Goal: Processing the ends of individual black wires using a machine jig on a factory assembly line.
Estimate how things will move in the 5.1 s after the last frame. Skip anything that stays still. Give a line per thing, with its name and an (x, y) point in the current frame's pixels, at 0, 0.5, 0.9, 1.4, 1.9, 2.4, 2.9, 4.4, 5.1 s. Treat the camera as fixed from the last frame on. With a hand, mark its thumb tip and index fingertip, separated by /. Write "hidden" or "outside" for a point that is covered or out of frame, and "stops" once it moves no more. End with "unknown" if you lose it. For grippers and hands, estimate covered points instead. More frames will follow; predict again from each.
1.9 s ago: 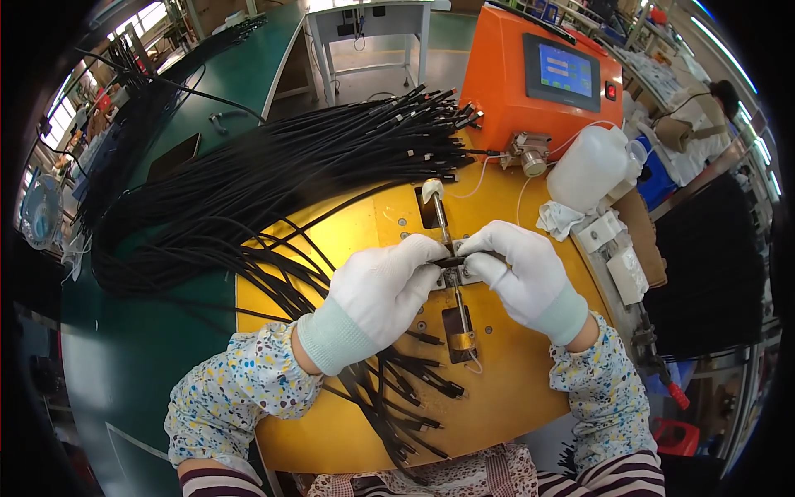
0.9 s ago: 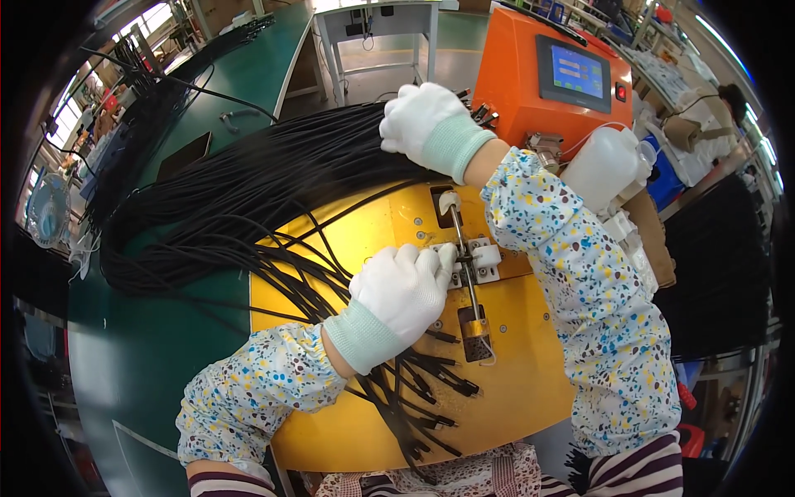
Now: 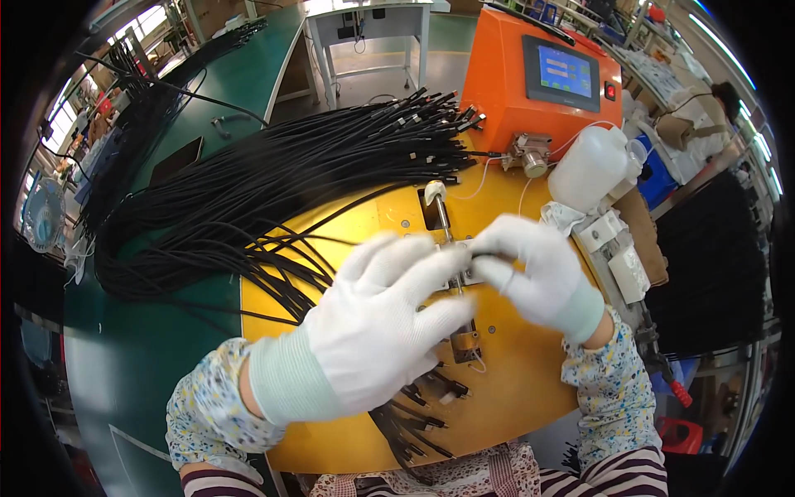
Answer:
black cable: (487, 257) (451, 259) (451, 259) (454, 262) (436, 263) (434, 362) hidden hidden hidden
black cable: hidden hidden hidden hidden (411, 88) (450, 171) (459, 269) (456, 255) (458, 259)
bunch of black cable ends: (404, 419) (404, 419) (404, 419) (404, 419) (404, 419) (397, 413) (360, 418) stops
left hand: (424, 314)/(441, 297) (429, 273)/(434, 255) (417, 280)/(437, 251) (415, 285)/(438, 252) (406, 273)/(419, 246) (417, 379)/(414, 348) (444, 282)/(440, 244) (424, 270)/(431, 249) (418, 286)/(445, 250)
right hand: (482, 264)/(481, 251) (472, 271)/(468, 260) (468, 239)/(463, 227) (380, 154)/(385, 145) (460, 83)/(444, 66) (521, 180)/(507, 164) (459, 274)/(445, 260) (476, 257)/(471, 248) (407, 192)/(412, 191)

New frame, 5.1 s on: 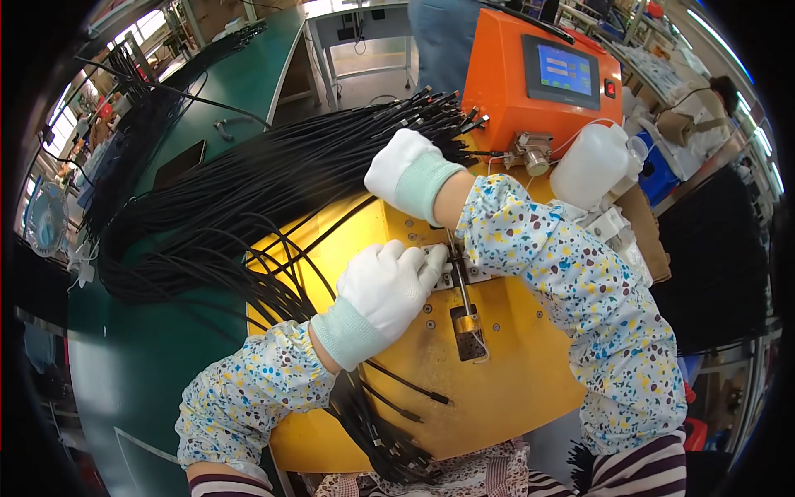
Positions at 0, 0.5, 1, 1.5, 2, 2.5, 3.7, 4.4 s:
black cable: (455, 258) (438, 261) (302, 261) (429, 355) stops
black cable: (340, 222) (354, 217) (383, 245) (320, 271) (315, 272) (439, 269) (456, 277) (459, 286)
left hand: (416, 285)/(441, 249) (407, 275)/(421, 246) (414, 324)/(431, 301) (405, 282)/(431, 252) (401, 273)/(426, 241) (415, 293)/(437, 283) (442, 294)/(447, 279) (445, 299)/(452, 296)
right hand: (404, 193)/(409, 193) (444, 191)/(443, 182) (474, 226)/(478, 220) (464, 235)/(466, 229) (385, 150)/(381, 132) (478, 263)/(470, 254) (471, 280)/(466, 276) (467, 300)/(467, 294)

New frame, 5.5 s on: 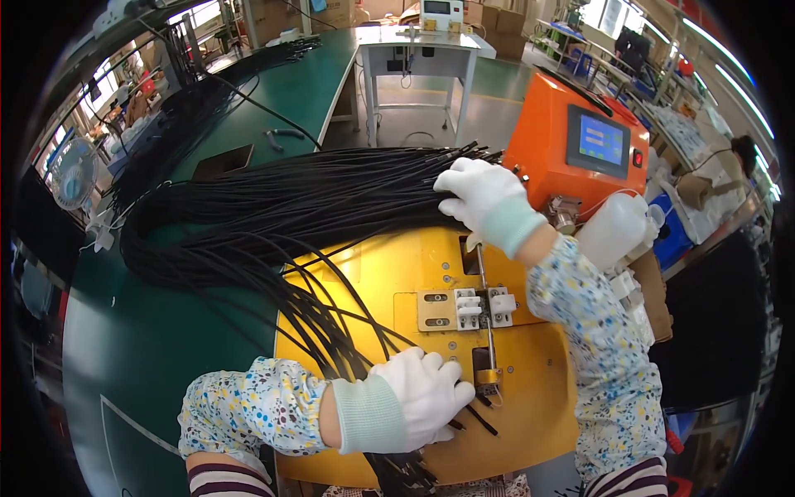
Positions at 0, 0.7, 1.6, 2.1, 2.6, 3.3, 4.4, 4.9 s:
black cable: hidden (433, 228) (379, 276) (381, 273) (377, 266) (381, 295) hidden hidden
black cable: hidden hidden hidden hidden hidden (468, 211) (489, 301) (484, 312)
left hand: (446, 430)/(446, 395) (498, 351)/(508, 309) (445, 315)/(467, 296) (443, 318)/(473, 299) (434, 316)/(460, 291) (451, 364)/(464, 351) (470, 314)/(463, 304) (462, 324)/(468, 311)
right hand: (445, 203)/(447, 192) (503, 233)/(504, 227) (500, 303)/(498, 297) (519, 281)/(519, 281) (521, 280)/(521, 276) (489, 218)/(493, 211) (511, 306)/(504, 297) (501, 311)/(493, 310)

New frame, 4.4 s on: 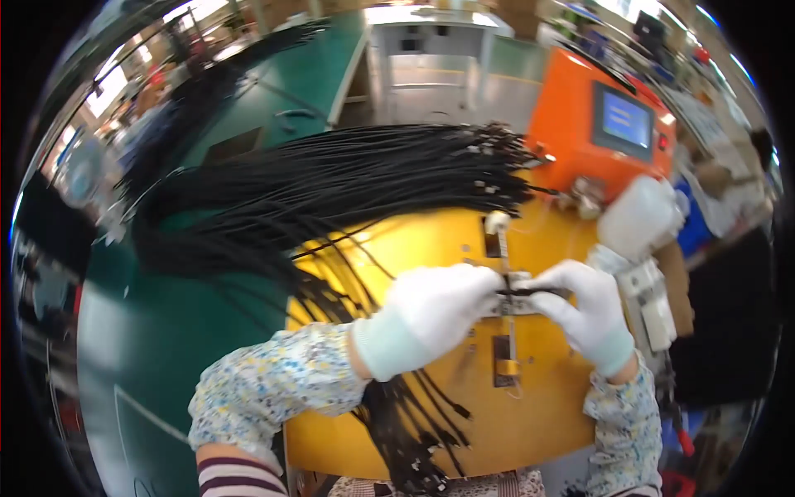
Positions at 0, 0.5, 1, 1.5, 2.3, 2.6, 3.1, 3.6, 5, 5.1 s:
black cable: (519, 292) (512, 304) (508, 291) (511, 296) (492, 295) (385, 266) (490, 373) stops
black cable: hidden hidden hidden hidden (450, 220) (451, 242) (392, 272) (399, 265) (400, 274) (400, 274)
black cable: hidden hidden hidden hidden hidden hidden hidden hidden (531, 282) (443, 249)
left hand: (498, 306)/(491, 294) (489, 315)/(496, 301) (467, 304)/(490, 277) (466, 313)/(495, 278) (465, 293)/(481, 266) (446, 333)/(469, 311) (504, 316)/(512, 301) (468, 314)/(500, 281) (469, 352)/(504, 323) (500, 357)/(526, 322)
right hand: (542, 298)/(535, 287) (531, 303)/(522, 301) (528, 297)/(526, 289) (457, 185)/(462, 172) (555, 244)/(553, 234) (551, 267)/(549, 260) (548, 317)/(546, 312) (533, 260)/(537, 253) (554, 302)/(549, 285) (525, 345)/(514, 330)

